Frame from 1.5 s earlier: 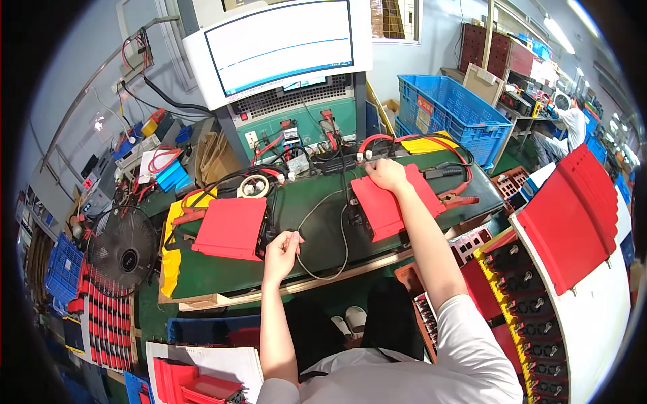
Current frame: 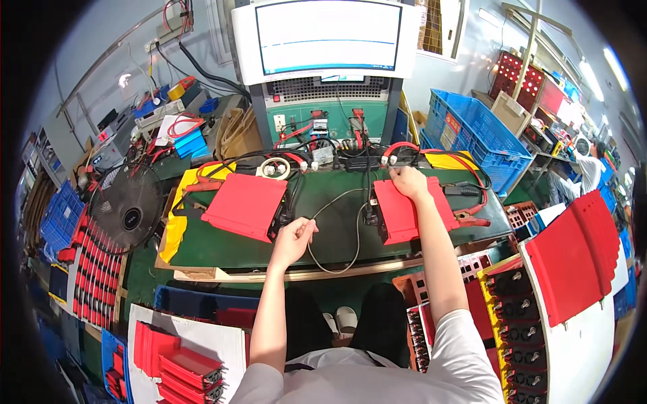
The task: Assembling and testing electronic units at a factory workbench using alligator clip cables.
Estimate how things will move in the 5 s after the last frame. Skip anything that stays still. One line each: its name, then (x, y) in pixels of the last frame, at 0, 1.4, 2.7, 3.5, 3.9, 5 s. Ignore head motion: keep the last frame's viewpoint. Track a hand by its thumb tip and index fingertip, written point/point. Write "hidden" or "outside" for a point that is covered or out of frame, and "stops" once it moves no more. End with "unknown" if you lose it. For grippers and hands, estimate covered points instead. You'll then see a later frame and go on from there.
right hand: (387, 171)/(392, 178) (387, 169)/(392, 177) (385, 163)/(387, 161) (384, 163)/(394, 150) (387, 163)/(398, 151) (389, 162)/(405, 151)

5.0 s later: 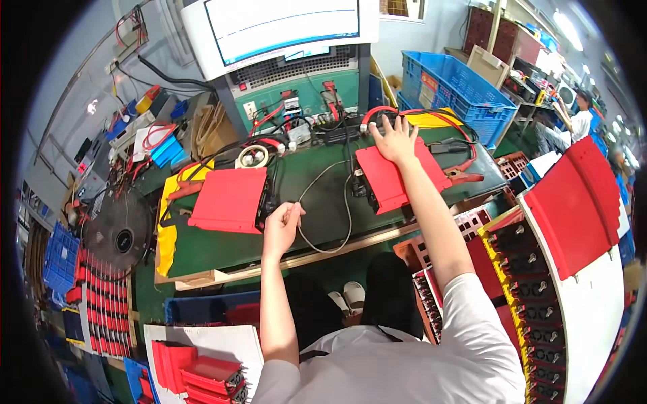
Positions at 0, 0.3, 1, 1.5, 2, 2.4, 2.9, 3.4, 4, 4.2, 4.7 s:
right hand: (367, 129)/(382, 115) (364, 129)/(380, 114) (363, 130)/(378, 113) (363, 132)/(374, 121) (364, 131)/(376, 118) (363, 132)/(373, 124) (363, 131)/(377, 117) (365, 131)/(376, 121) (365, 131)/(374, 125) (365, 131)/(375, 125) (365, 131)/(378, 118)

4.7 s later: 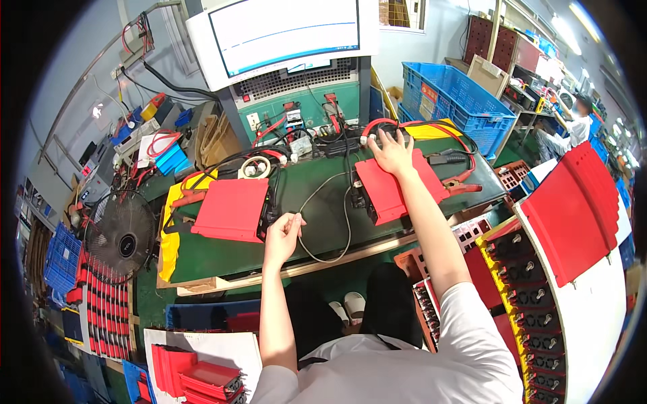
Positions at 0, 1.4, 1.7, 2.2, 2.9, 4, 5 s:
thin gray test cable: (326, 262) (325, 261) (325, 261) (324, 261) (327, 262) (324, 259) (301, 265)
right hand: (365, 142)/(379, 130) (366, 142)/(381, 127) (365, 142)/(380, 129) (365, 143)/(382, 130) (372, 135)/(379, 131) (400, 250)/(422, 229) (290, 225)/(292, 205)

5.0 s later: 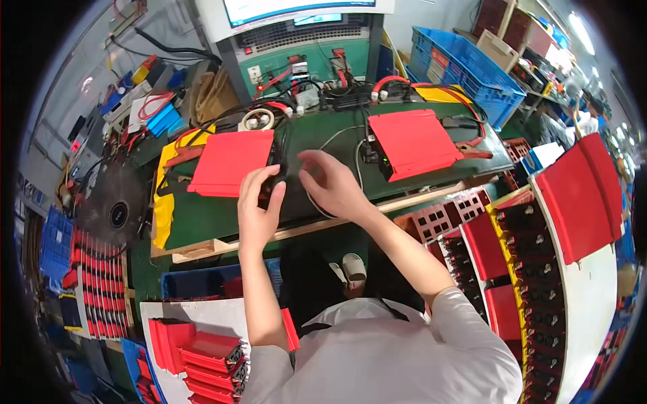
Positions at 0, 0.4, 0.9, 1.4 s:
red inverter unit: (233, 163) (232, 164) (235, 166) (268, 159)
black power plug with cord: (277, 172) (283, 160) (333, 137) (347, 156)
left hand: (277, 185)/(271, 171) (240, 199)/(230, 182) (241, 193)/(237, 184) (277, 199)/(253, 166)
right hand: (300, 178)/(302, 157) (275, 163)/(282, 151) (326, 138)/(329, 122) (301, 183)/(298, 167)

